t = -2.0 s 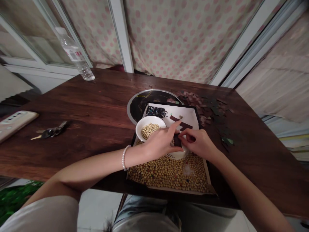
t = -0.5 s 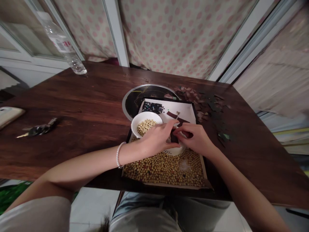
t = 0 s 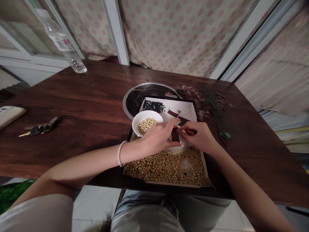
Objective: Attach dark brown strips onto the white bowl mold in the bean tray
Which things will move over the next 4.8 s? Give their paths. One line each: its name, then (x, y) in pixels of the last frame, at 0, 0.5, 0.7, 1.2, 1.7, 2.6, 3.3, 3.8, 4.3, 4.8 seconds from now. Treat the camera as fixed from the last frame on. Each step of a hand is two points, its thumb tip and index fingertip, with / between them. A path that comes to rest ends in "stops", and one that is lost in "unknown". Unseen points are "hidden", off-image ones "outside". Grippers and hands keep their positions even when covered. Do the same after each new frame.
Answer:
yellow soybean: (177, 131) (187, 118) (173, 108) (175, 120) (177, 128) (170, 114) hidden hidden hidden hidden
yellow soybean: hidden hidden hidden hidden hidden hidden hidden (180, 124) (179, 127) (178, 132)
left hand: (179, 144)/(179, 121) (180, 144)/(179, 122) (180, 145)/(178, 126) (180, 144)/(178, 119) (180, 145)/(179, 118) (178, 144)/(177, 127) (178, 143)/(178, 125) stops
right hand: (183, 129)/(180, 130) (190, 119)/(187, 118) (176, 112)/(174, 110) (176, 138)/(174, 137) (181, 130)/(179, 130) (174, 118)/(170, 118) (179, 173)/(177, 175) (184, 128)/(183, 125) (183, 130)/(180, 127) (181, 133)/(186, 133)

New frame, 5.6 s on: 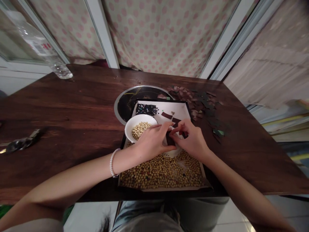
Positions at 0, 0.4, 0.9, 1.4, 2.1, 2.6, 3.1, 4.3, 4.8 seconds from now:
yellow soybean: (170, 135) (174, 129) (166, 113) hidden hidden hidden hidden hidden hidden
left hand: (174, 146)/(173, 127) (174, 147)/(173, 126) (174, 147)/(171, 129) (171, 146)/(174, 121) (172, 149)/(176, 125) (171, 148)/(178, 125) (166, 153)/(171, 142) (166, 160)/(170, 145) (164, 158)/(170, 145)
right hand: (176, 133)/(182, 130) (178, 130)/(185, 126) (171, 118)/(177, 112) (187, 139)/(184, 142) (173, 174)/(168, 178) (173, 175)/(168, 176) (174, 177)/(168, 179) (174, 135)/(180, 132) (177, 132)/(177, 134)

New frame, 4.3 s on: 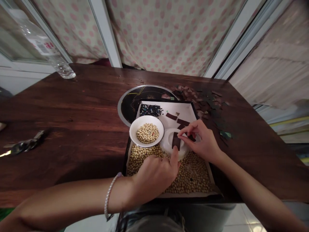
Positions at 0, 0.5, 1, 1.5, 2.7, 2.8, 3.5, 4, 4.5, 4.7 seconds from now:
yellow soybean: (178, 135) (177, 136) (162, 126) hidden hidden hidden hidden hidden hidden hidden
yellow soybean: hidden hidden hidden hidden (177, 136) (180, 130) (179, 132) (163, 127) hidden hidden
left hand: (173, 163)/(177, 148) (171, 162)/(176, 148) (167, 160)/(176, 147) (165, 159)/(176, 147) (172, 160)/(177, 145) (172, 160)/(177, 146) (171, 160)/(176, 145) (170, 159)/(176, 146) (167, 159)/(176, 147) (167, 159)/(176, 146)
right hand: (182, 137)/(187, 134) (184, 134)/(184, 137) (168, 130)/(165, 129) (189, 180)/(186, 186) (181, 136)/(179, 135) (182, 133)/(179, 133) (184, 132)/(181, 133) (167, 132)/(164, 130) (188, 165)/(184, 168) (185, 168)/(180, 169)

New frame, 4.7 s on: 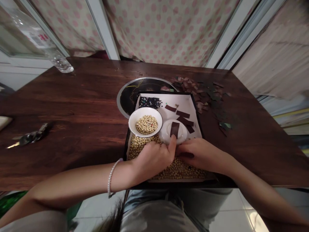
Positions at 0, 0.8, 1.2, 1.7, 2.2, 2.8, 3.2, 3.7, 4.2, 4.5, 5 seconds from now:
yellow soybean: hidden (176, 126) (179, 118) (155, 114) hidden hidden hidden hidden hidden hidden hidden
yellow soybean: hidden hidden hidden hidden hidden hidden hidden (183, 127) (176, 127) (176, 128) (175, 130)
right hand: (182, 157)/(177, 158) (179, 128)/(178, 129) (180, 124)/(178, 124) (161, 118)/(157, 112) (188, 166)/(182, 167) (181, 171)/(173, 175) (181, 173)/(175, 178) (185, 132)/(184, 130) (181, 131)/(176, 128) stops

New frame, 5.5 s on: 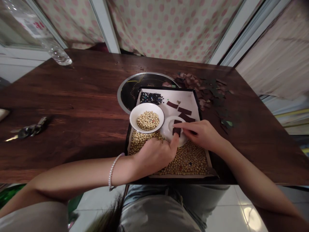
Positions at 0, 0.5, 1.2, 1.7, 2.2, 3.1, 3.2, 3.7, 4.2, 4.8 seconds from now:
yellow soybean: hidden hidden (177, 124) (177, 121) (180, 115) hidden hidden hidden hidden hidden
right hand: (184, 130)/(174, 127) (184, 130)/(174, 128) (179, 127)/(178, 126) (179, 125)/(178, 124) (182, 119)/(181, 119) (193, 139)/(195, 140) (194, 141)/(194, 142) (196, 143)/(193, 146) (198, 141)/(193, 145) (196, 144)/(191, 146)

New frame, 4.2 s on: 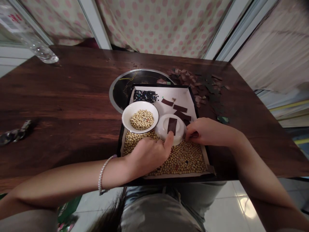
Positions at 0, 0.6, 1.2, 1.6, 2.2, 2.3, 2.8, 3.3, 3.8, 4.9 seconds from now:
yellow soybean: hidden hidden (175, 127) (173, 127) (171, 126) (171, 125) (171, 127) (171, 125) (174, 120) (170, 125)
right hand: (194, 139)/(188, 144) (191, 142)/(187, 144) (180, 129)/(177, 128) (177, 128)/(174, 129) (175, 127)/(172, 127) (175, 127)/(172, 127) (174, 127)/(173, 128) (175, 125)/(173, 127) (177, 121)/(174, 124) (176, 123)/(172, 126)

